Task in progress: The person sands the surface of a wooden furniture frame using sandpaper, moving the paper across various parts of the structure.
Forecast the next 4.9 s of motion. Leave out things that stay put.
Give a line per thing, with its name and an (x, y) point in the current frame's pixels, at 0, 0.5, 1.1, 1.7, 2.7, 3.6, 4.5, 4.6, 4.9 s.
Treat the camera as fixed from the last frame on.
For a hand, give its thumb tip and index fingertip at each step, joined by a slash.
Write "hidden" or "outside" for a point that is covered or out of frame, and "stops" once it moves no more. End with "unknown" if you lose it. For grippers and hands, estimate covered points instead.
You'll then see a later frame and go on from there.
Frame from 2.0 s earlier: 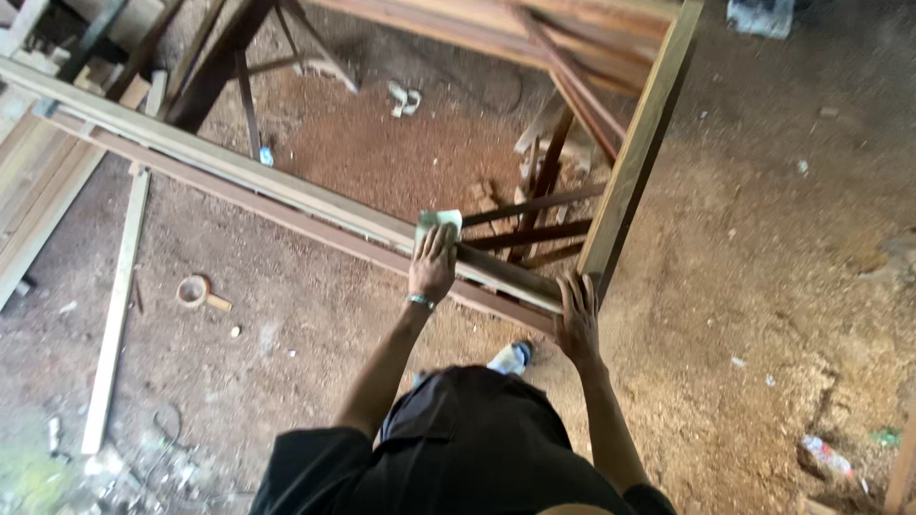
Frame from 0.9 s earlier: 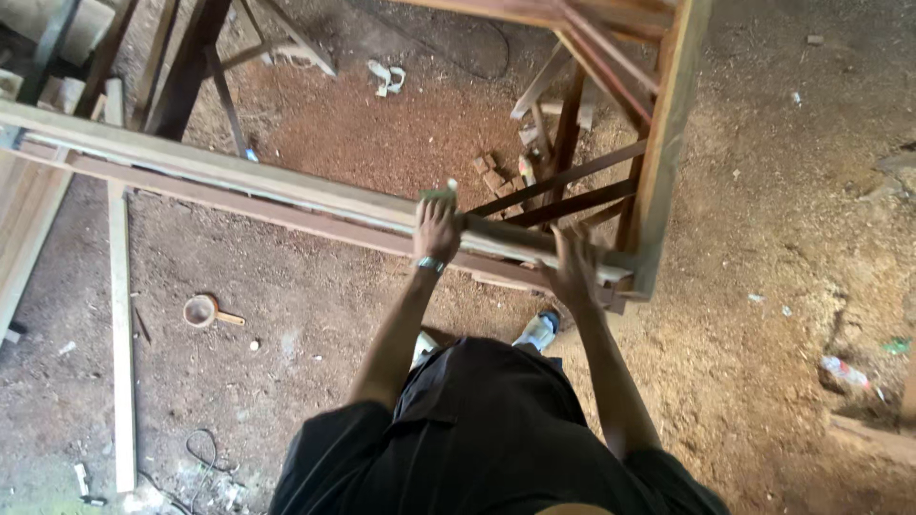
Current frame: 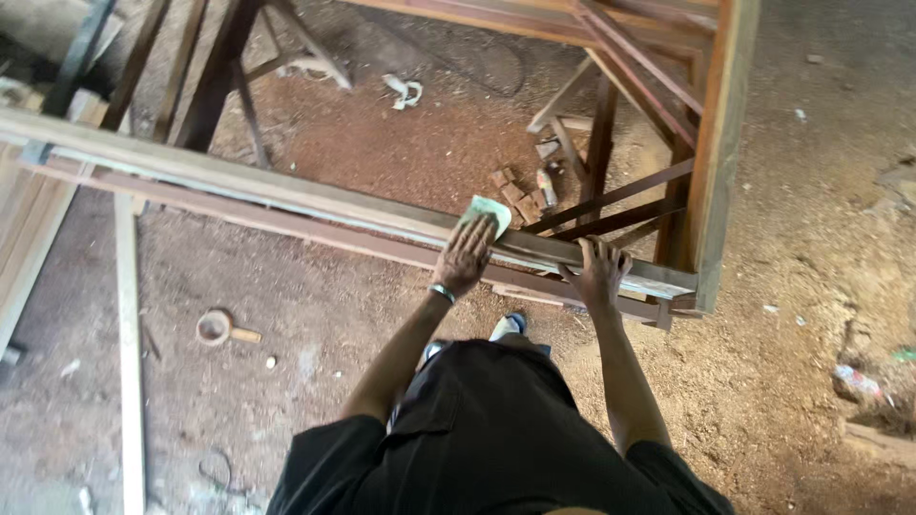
pale green sandpaper: (485, 217) (488, 216) (453, 213) (403, 188) (383, 194) (282, 170) (255, 170) (229, 159) (255, 160)
left hand: (491, 249)/(493, 220) (498, 250)/(497, 220) (442, 243)/(461, 217) (398, 216)/(409, 191) (391, 229)/(391, 199) (301, 187)/(297, 172) (254, 196)/(261, 171) (239, 185)/(243, 163) (269, 191)/(265, 167)
right hand: (555, 265)/(582, 238) (551, 264)/(577, 239) (552, 268)/(580, 241) (480, 216)/(493, 203) (432, 215)/(440, 202) (415, 225)/(428, 211) (354, 194)/(367, 190) (356, 194)/(368, 191) (349, 201)/(361, 194)

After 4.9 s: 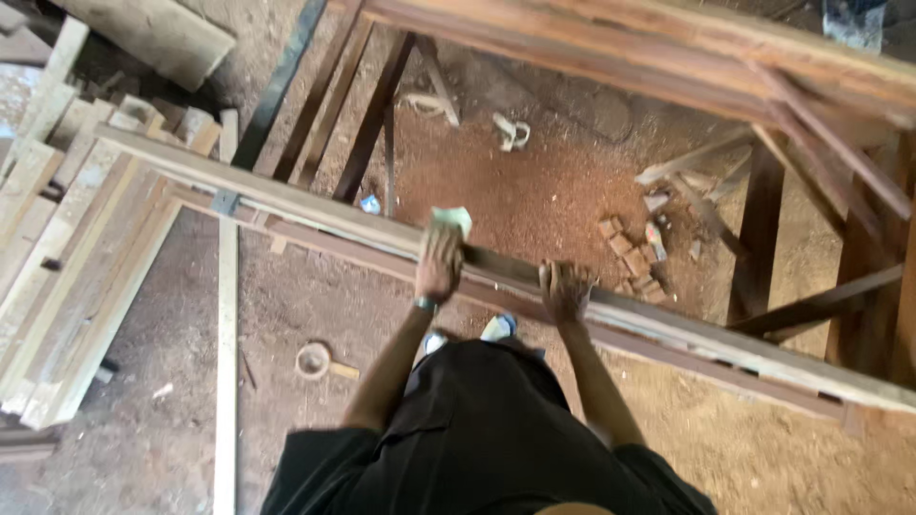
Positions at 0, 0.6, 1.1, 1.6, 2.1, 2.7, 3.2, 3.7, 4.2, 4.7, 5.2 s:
pale green sandpaper: (449, 223) (414, 216) (348, 203) (315, 193) (342, 204) (385, 223) (364, 209) (319, 201) (288, 200) (321, 210) (312, 202)
left hand: (460, 255)/(458, 231) (427, 246)/(423, 220) (365, 222)/(358, 196) (334, 219)/(324, 192) (339, 228)/(347, 205) (385, 254)/(387, 227) (373, 229)/(378, 209) (332, 227)/(330, 202) (295, 227)/(299, 200) (323, 242)/(325, 214) (314, 228)/(315, 208)
right hand: (541, 272)/(549, 265) (534, 272)/(540, 267) (523, 259)/(533, 249) (447, 242)/(457, 239) (440, 245)/(453, 240) (433, 249)/(445, 248) (433, 253)/(442, 254) (429, 252)/(437, 243) (395, 240)/(406, 241) (364, 237)/(374, 232) (360, 237)/(371, 232)

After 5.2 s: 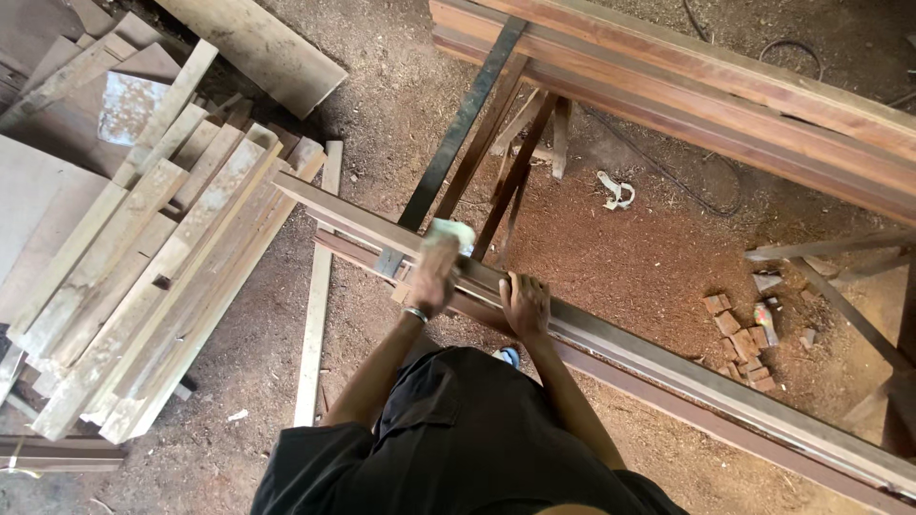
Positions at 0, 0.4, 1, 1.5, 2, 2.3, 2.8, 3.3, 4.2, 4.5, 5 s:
pale green sandpaper: (451, 237) (372, 204) (341, 185) (368, 200) (370, 209) (324, 181) (313, 173) (315, 178) (313, 177) (314, 179) (418, 227)
left hand: (451, 265)/(451, 244) (390, 229)/(386, 204) (353, 211)/(354, 186) (363, 222)/(373, 211) (360, 239)/(374, 214) (343, 206)/(337, 183) (323, 193)/(322, 175) (329, 199)/(324, 179) (327, 193)/(318, 176) (331, 200)/(325, 180) (426, 263)/(425, 230)
right hand: (504, 280)/(512, 274) (525, 278)/(534, 283) (555, 262)/(558, 293) (556, 267)/(559, 297) (560, 268)/(560, 293) (568, 277)/(562, 287) (564, 274)/(560, 285) (564, 276)/(560, 288) (566, 282)/(563, 293) (561, 278)/(559, 290) (438, 233)/(444, 222)

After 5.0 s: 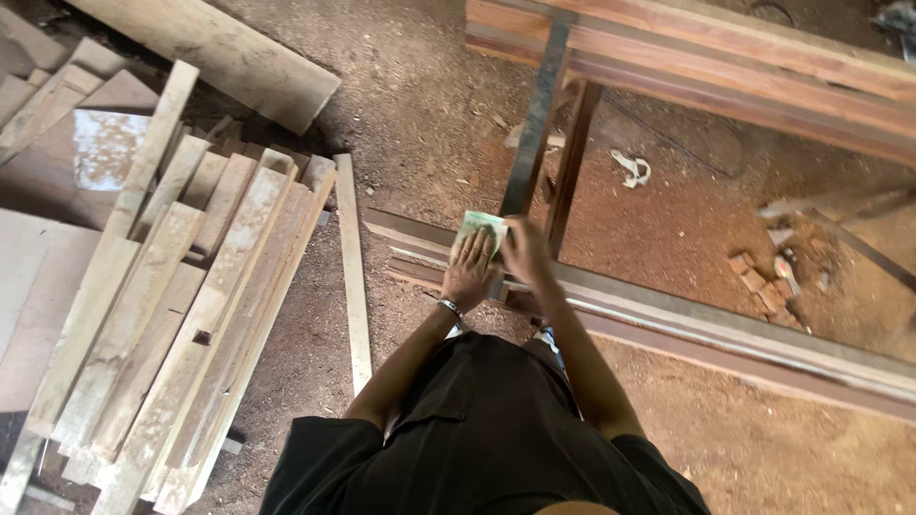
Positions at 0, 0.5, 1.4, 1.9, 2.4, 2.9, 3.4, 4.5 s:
pale green sandpaper: (482, 232) (476, 240) (480, 231) (464, 226) (459, 227) (462, 235) (462, 238) (543, 265)
left hand: (496, 266)/(490, 233) (427, 254)/(414, 214) (438, 265)/(422, 222) (431, 250)/(422, 219) (438, 254)/(427, 226) (440, 254)/(429, 223) (438, 256)/(428, 225) (433, 257)/(424, 227)
right hand: (505, 235)/(508, 223) (466, 263)/(483, 217) (462, 253)/(455, 227) (429, 256)/(442, 225) (429, 253)/(440, 226) (440, 262)/(444, 233) (442, 266)/(449, 238) (511, 276)/(521, 252)

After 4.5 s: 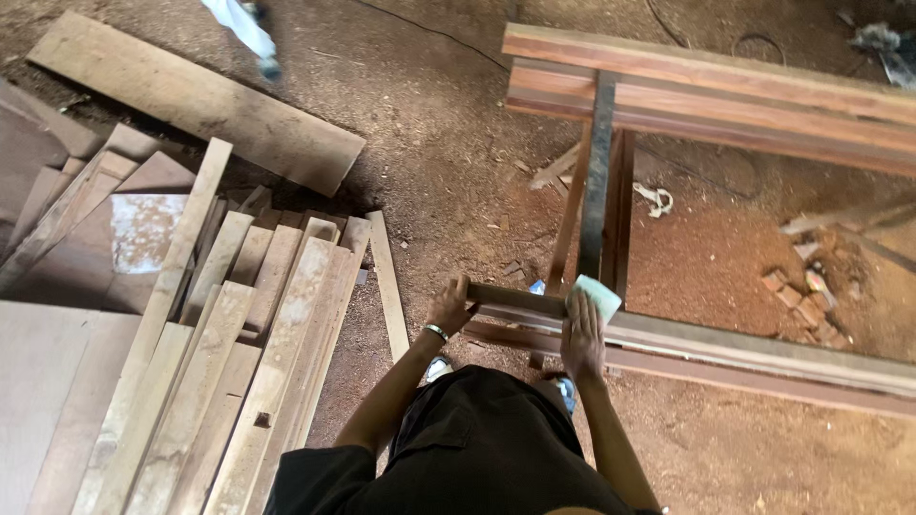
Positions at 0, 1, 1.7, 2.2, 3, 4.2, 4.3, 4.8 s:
pale green sandpaper: (594, 299) (543, 298) (636, 328) (624, 308) (658, 305) (670, 291) (708, 294) (660, 294)
left hand: (478, 305)/(465, 277) (506, 318)/(493, 281) (531, 325)/(520, 293) (541, 318)/(521, 290) (546, 313)/(533, 284) (616, 311)/(590, 281) stops
right hand: (564, 314)/(570, 290) (528, 321)/(529, 298) (613, 345)/(605, 323) (604, 329)/(607, 305) (630, 318)/(639, 296) (658, 304)/(646, 288) (682, 305)/(677, 290) (647, 315)/(642, 292)

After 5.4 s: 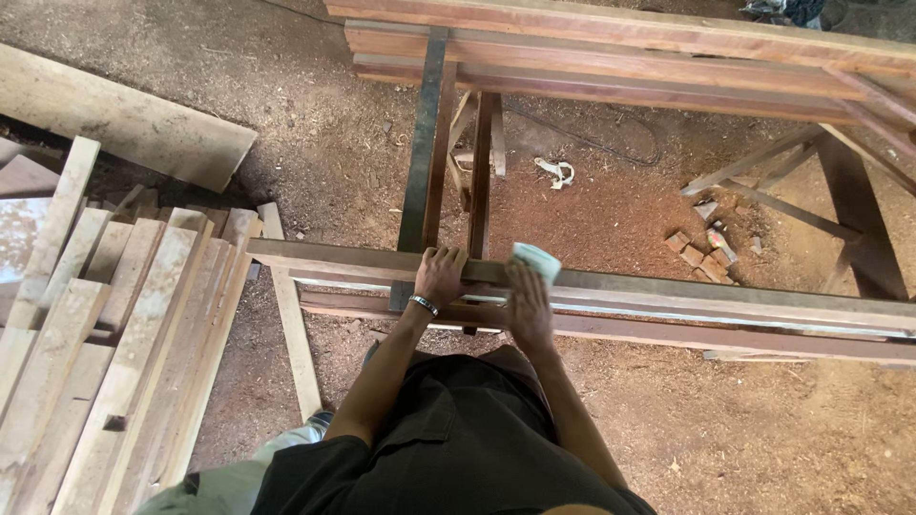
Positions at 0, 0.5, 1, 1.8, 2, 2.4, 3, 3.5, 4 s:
pale green sandpaper: (534, 265) (523, 269) (541, 262) (567, 274) (574, 266) (575, 278) (612, 284) (636, 275) (629, 268)
left hand: (488, 285)/(463, 257) (484, 287)/(462, 256) (480, 288)/(461, 261) (477, 288)/(448, 246) (475, 288)/(450, 249) (463, 291)/(447, 255) (466, 292)/(450, 263) (473, 279)/(441, 246) (521, 288)/(508, 250)
right hand: (512, 287)/(512, 261) (500, 297)/(506, 269) (513, 280)/(523, 254) (543, 296)/(546, 269) (540, 278)/(550, 253) (541, 290)/(547, 266) (580, 295)/(586, 274) (624, 286)/(604, 270) (609, 283)/(616, 260)

